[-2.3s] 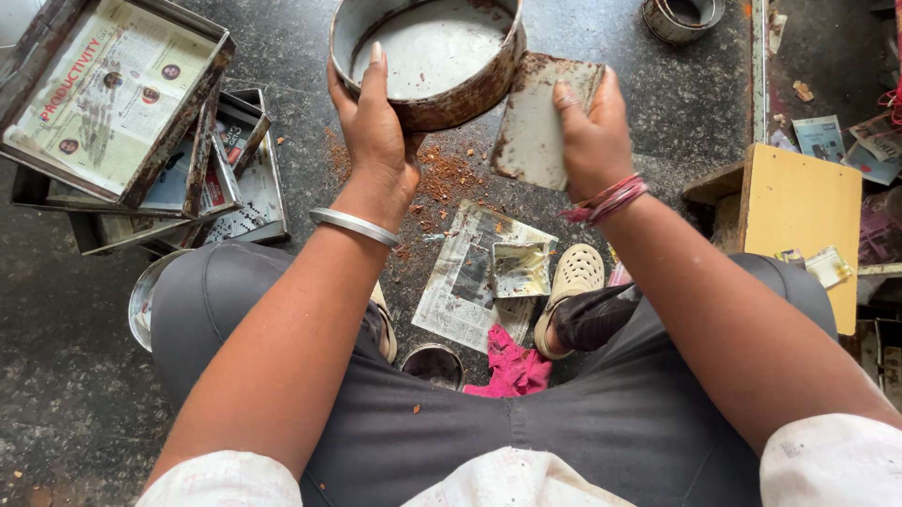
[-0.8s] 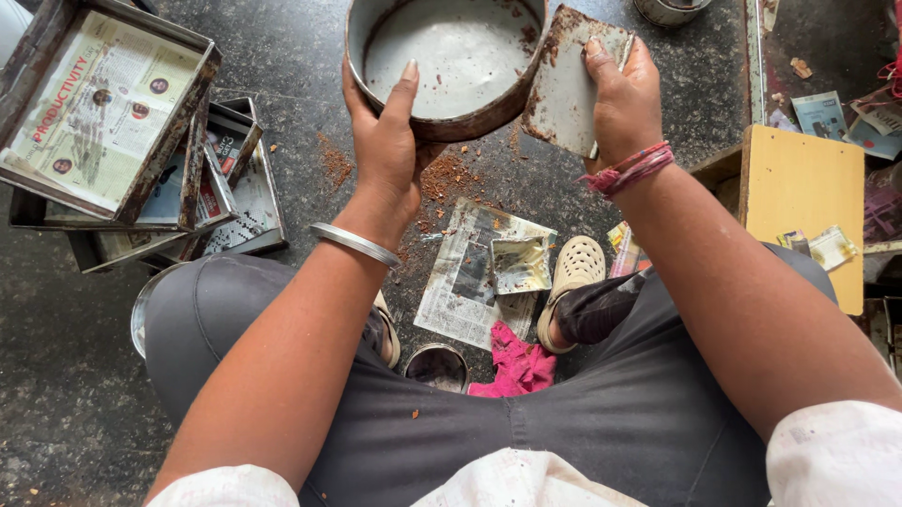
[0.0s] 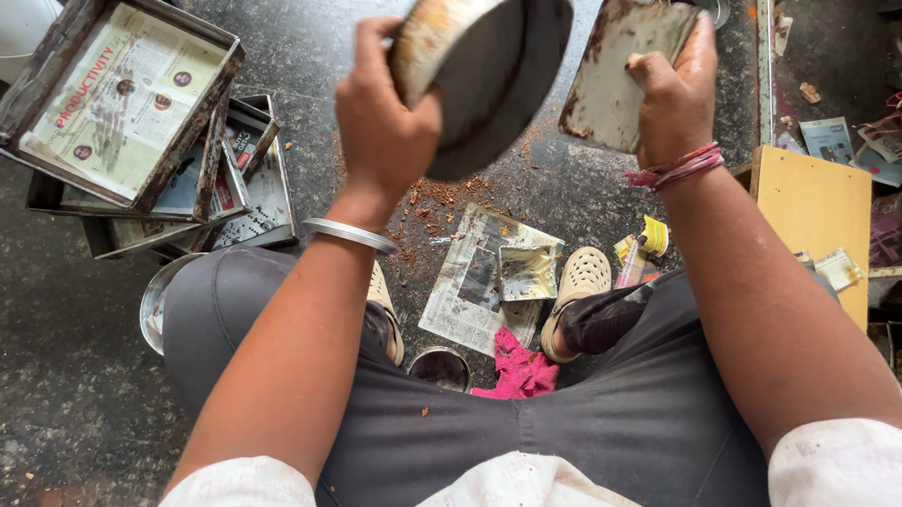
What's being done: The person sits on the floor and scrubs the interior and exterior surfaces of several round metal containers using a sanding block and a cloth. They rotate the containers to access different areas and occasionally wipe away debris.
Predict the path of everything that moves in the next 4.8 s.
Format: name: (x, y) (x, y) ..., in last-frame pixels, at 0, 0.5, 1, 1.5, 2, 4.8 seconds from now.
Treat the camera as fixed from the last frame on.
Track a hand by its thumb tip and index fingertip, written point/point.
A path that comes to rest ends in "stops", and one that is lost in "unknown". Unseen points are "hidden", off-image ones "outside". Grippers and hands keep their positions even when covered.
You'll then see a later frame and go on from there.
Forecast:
round metal cake pan: (482, 77) (505, 162) (486, 160) (489, 167) (482, 159) (466, 65)
flat metal scraper plate: (624, 73) (499, 135) (522, 113) (504, 232) (475, 242) (447, 304)
left hand: (425, 82)/(401, 29) (482, 94)/(458, 102) (477, 91)/(456, 87) (483, 102)/(466, 91) (461, 93)/(459, 95) (392, 36)/(369, 23)
right hand: (634, 49)/(662, 1) (538, 136)/(501, 125) (530, 115)/(518, 103) (522, 211)/(497, 214) (505, 216)/(470, 218) (526, 282)/(522, 280)

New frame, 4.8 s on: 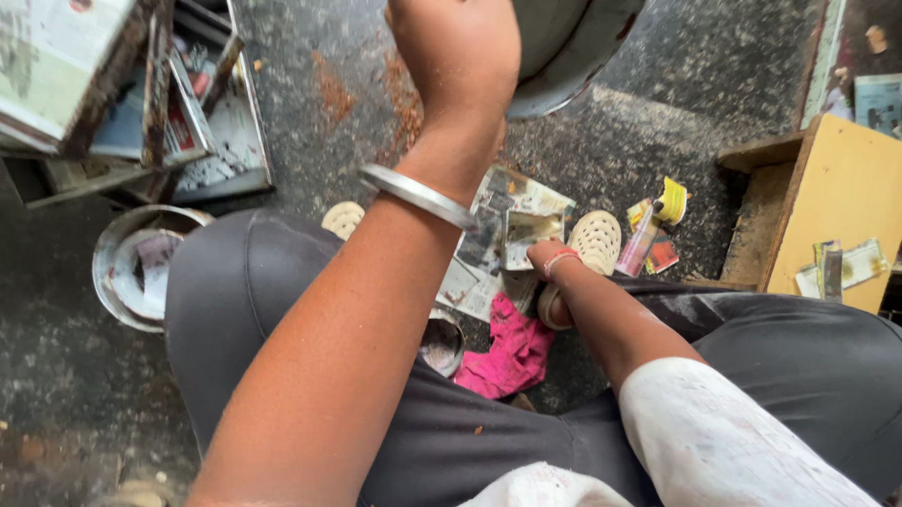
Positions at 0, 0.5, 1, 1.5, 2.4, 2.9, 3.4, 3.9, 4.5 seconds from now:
round metal cake pan: (564, 42) (579, 50) (635, 97) (628, 91) (643, 94) (641, 76) (641, 76) (658, 81) (700, 79)
left hand: outside (528, 42)/(487, 17) (577, 93)/(542, 56) (579, 95)/(538, 43) (593, 105)/(556, 50) (588, 90)/(552, 34) (581, 94)/(549, 33) (593, 95)/(566, 27) (614, 87)/(591, 19)
right hand: (542, 262)/(536, 259) outside (610, 173)/(594, 113) (615, 180)/(581, 132) (624, 150)/(605, 95) (629, 148)/(618, 95) (613, 163)/(599, 123) (642, 146)/(631, 96) (568, 227)/(554, 170)

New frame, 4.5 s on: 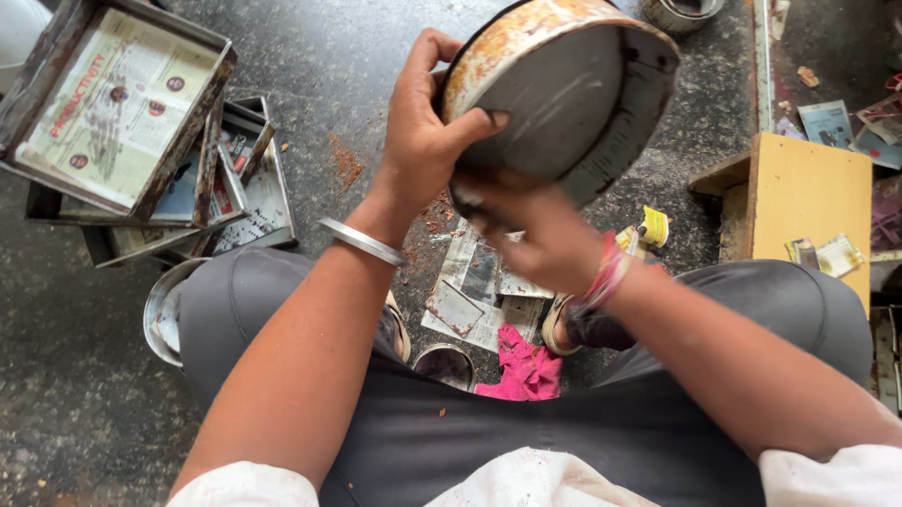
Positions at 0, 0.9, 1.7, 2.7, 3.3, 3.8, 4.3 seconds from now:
round metal cake pan: (561, 99) (522, 147) (503, 127) (506, 86) (514, 101) (507, 61) (509, 94)
left hand: (495, 113)/(467, 65) (480, 137)/(468, 88) (471, 110)/(444, 63) (451, 102)/(436, 62) (465, 96)/(444, 67) (490, 97)/(410, 36) (465, 105)/(447, 60)
right hand: (483, 229)/(466, 184) (506, 242)/(505, 225) (457, 252)/(446, 200) (481, 220)/(470, 177) (462, 223)/(446, 177) (493, 192)/(468, 163) (495, 217)/(479, 193)

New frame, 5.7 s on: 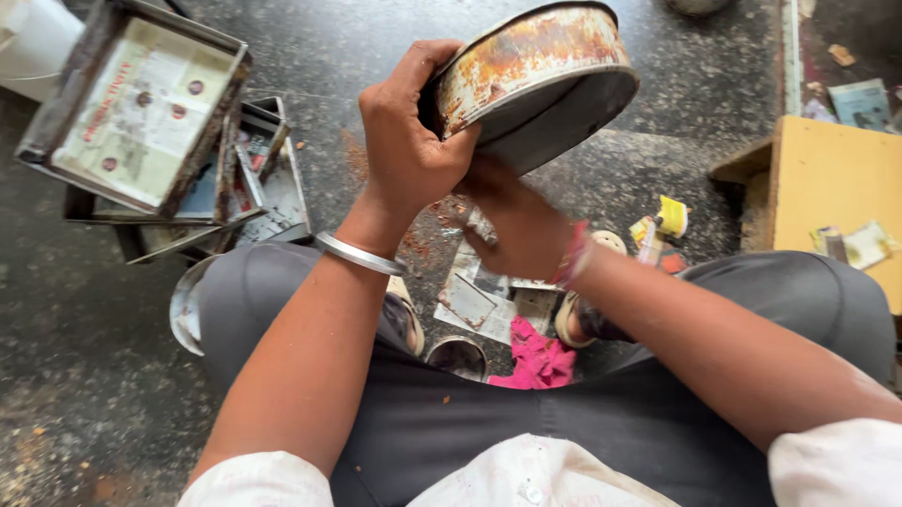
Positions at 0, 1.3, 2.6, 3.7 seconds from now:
round metal cake pan: (533, 85) (540, 100) (541, 125) (536, 79)
left hand: (463, 105)/(454, 53) (477, 94)/(463, 54) (526, 125)/(499, 63) (524, 101)/(487, 65)
right hand: (463, 230)/(457, 172) (509, 218)/(481, 182) (494, 245)/(478, 213) (568, 243)/(570, 240)

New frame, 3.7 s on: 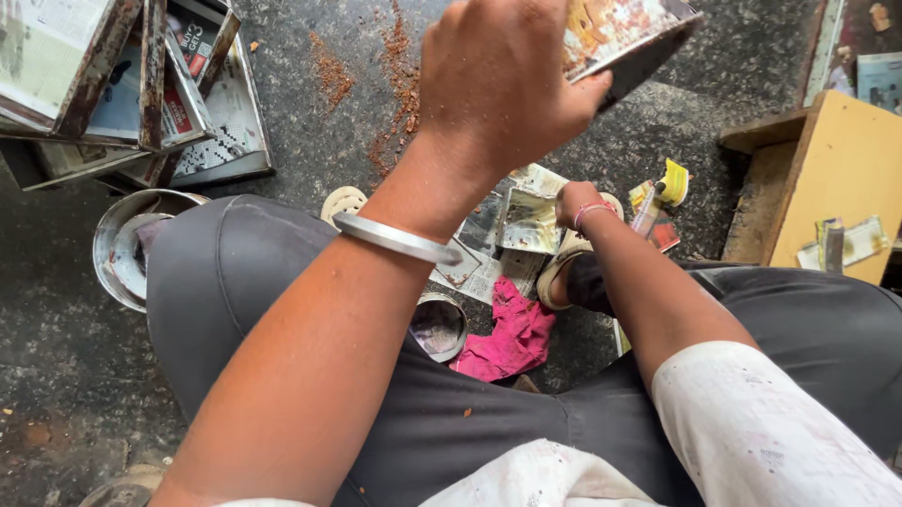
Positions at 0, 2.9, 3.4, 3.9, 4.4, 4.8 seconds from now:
round metal cake pan: (627, 42) hidden (595, 33) (601, 44) (560, 110) (590, 146)
small square grease tin: (531, 221) (526, 229) (517, 233) (548, 259) stops
right hand: (560, 213)/(561, 210) (546, 203)/(542, 195) (534, 216)/(535, 211) (620, 83)/(596, 104) outside (644, 366)/(657, 361)

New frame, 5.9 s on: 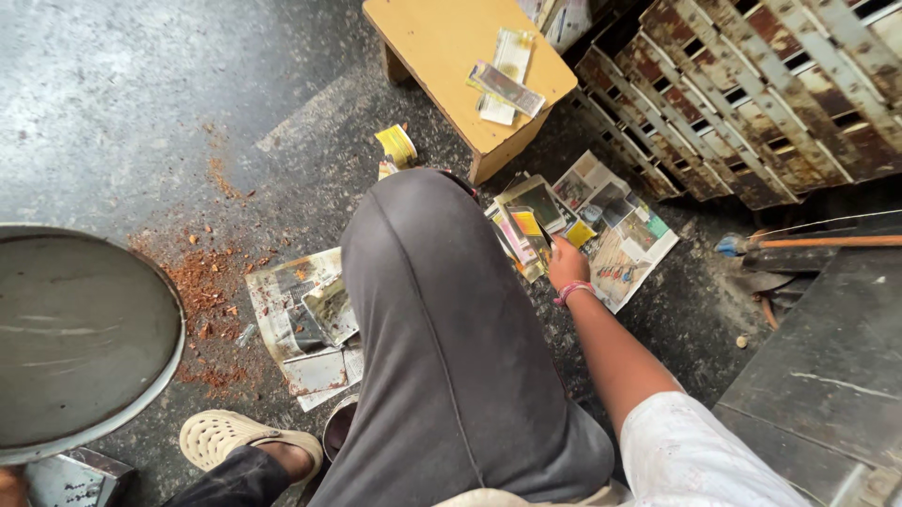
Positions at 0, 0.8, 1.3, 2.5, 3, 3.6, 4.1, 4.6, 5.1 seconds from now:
round metal cake pan: (70, 338) (25, 402) outside outside outside outside outside outside (6, 437)
oily newspaper sheet: (527, 237) outside outside outside outside outside outside outside (24, 453)
left hand: (227, 431)/(200, 413) outside outside outside outside outside outside outside outside
right hand: (553, 248)/(551, 238) (505, 66)/(514, 47) outside outside (111, 438)/outside (2, 485)/outside (70, 497)/outside (63, 482)/outside (60, 431)/outside

